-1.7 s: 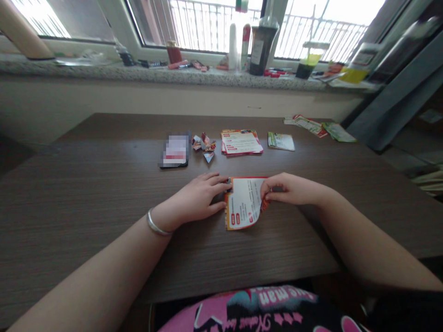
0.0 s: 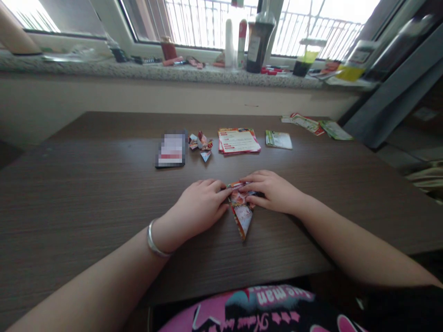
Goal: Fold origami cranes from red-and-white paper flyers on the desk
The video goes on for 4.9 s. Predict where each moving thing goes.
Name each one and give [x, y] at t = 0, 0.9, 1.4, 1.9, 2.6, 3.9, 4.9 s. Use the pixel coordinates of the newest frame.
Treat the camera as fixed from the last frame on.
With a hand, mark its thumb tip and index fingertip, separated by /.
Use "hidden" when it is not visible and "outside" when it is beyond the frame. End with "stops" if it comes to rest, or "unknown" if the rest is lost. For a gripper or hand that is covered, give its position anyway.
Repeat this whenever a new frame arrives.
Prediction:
red-and-white printed paper flyer: [242, 207] [232, 207] [232, 210] [228, 206] [230, 201] stops
left hand: [230, 203]/[234, 192] [228, 191]/[219, 186] [226, 193]/[221, 191] [226, 190]/[227, 181] [232, 182]/[227, 168] [235, 184]/[231, 185] [234, 184]/[231, 185]
right hand: [246, 199]/[238, 191] [238, 208]/[230, 189] [237, 212]/[229, 192] [241, 195]/[233, 188] [241, 189]/[239, 191] stops

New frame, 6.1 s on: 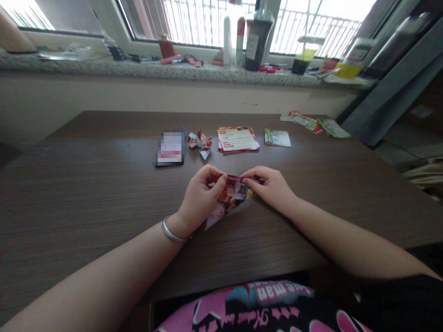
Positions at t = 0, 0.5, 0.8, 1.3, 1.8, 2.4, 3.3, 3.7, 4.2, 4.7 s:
red-and-white printed paper flyer: [229, 195] [223, 198] [221, 198] [219, 198] [225, 191] [228, 196] [227, 190] [227, 190] [227, 190] [228, 196]
right hand: [243, 180]/[239, 180] [237, 194]/[230, 189] [235, 204]/[226, 198] [234, 207]/[226, 196] [244, 179]/[241, 174] [238, 186]/[239, 184] [243, 181]/[243, 178] [244, 180]/[242, 177] [244, 179]/[243, 177] [239, 180]/[235, 178]

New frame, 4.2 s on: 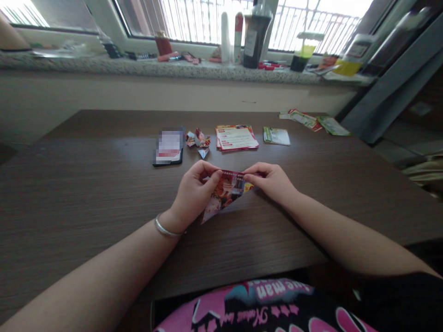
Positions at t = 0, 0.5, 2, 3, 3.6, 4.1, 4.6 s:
red-and-white printed paper flyer: [226, 189] [227, 195] [227, 196] [231, 196] [231, 195] [232, 195] [236, 198]
left hand: [222, 173]/[217, 175] [226, 176]/[222, 178] [221, 183]/[218, 185] [228, 181]/[227, 183] [227, 179]/[228, 175] [228, 179]/[228, 179] [230, 184]/[229, 183]
right hand: [244, 177]/[242, 176] [238, 178]/[233, 177] [251, 179]/[252, 181] [240, 180]/[239, 182] stops

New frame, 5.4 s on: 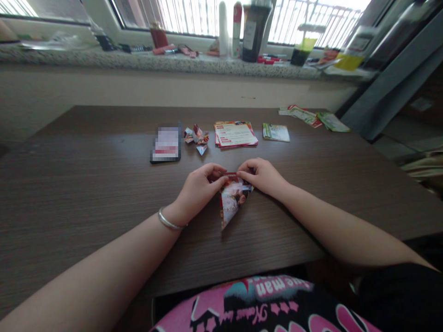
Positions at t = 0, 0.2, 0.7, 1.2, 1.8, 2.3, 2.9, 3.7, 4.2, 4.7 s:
red-and-white printed paper flyer: [233, 194] [233, 193] [232, 194] [233, 198] [230, 202] [225, 198] [220, 185] stops
left hand: [231, 179]/[227, 175] [228, 177]/[227, 169] [229, 176]/[227, 174] [226, 180]/[223, 183] [224, 182]/[223, 184] [219, 179]/[218, 181] [210, 172]/[207, 174] stops
right hand: [238, 173]/[238, 176] [238, 173]/[238, 175] [239, 173]/[238, 175] [235, 178]/[234, 177] [232, 187]/[230, 187] [233, 193]/[230, 194] [235, 193]/[231, 195] [237, 190]/[233, 191] [228, 186]/[235, 185] [222, 198]/[233, 184]

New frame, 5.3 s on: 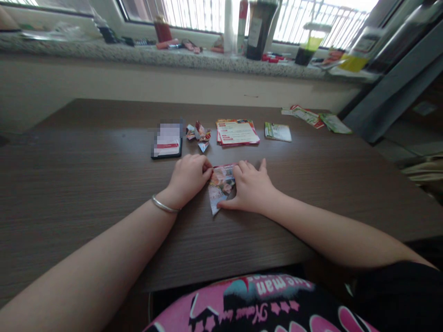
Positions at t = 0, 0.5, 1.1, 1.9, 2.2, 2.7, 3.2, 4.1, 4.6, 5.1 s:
red-and-white printed paper flyer: [222, 184] [223, 184] [221, 185] [223, 185] [222, 185] [228, 171] [228, 166] [228, 167] [228, 167] [229, 171]
left hand: [211, 170]/[208, 171] [211, 169]/[209, 170] [212, 169]/[209, 170] [210, 172]/[208, 173] [210, 172]/[207, 172] [222, 184]/[227, 185] [218, 182]/[227, 180] [217, 186]/[227, 178] [217, 188]/[226, 178] [219, 186]/[225, 182]
right hand: [218, 206]/[231, 174] [213, 213]/[231, 173] [213, 218]/[224, 178] [233, 177]/[243, 158] [233, 178]/[243, 160] [236, 173]/[248, 159] [239, 176]/[233, 178] [246, 176]/[243, 178] [261, 175]/[256, 178] [256, 167]/[252, 166]

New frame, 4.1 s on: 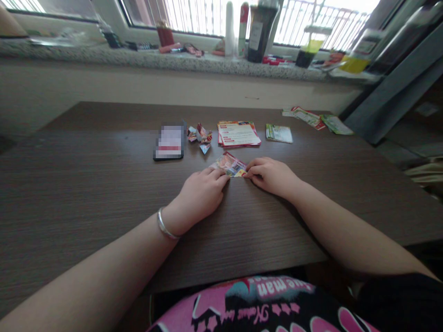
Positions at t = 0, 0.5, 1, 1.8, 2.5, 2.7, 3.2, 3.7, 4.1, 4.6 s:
red-and-white printed paper flyer: [231, 168] [231, 168] [232, 172] [240, 189] [241, 189] [240, 190] [238, 188] [233, 184] [228, 183] [229, 181]
left hand: [221, 187]/[231, 179] [220, 188]/[229, 179] [223, 187]/[228, 182] [232, 190]/[231, 174] [233, 180]/[231, 184] [231, 178]/[230, 184] [229, 179]/[230, 177] [225, 177]/[228, 176] [225, 178]/[229, 175] [227, 188]/[231, 171]
right hand: [250, 176]/[246, 178] [264, 176]/[259, 179] [259, 168]/[255, 167] [244, 181]/[241, 175] [239, 173]/[242, 174] [239, 174]/[238, 173] [238, 173]/[237, 175] [239, 180]/[235, 171] [235, 192]/[229, 187] [235, 193]/[226, 188]

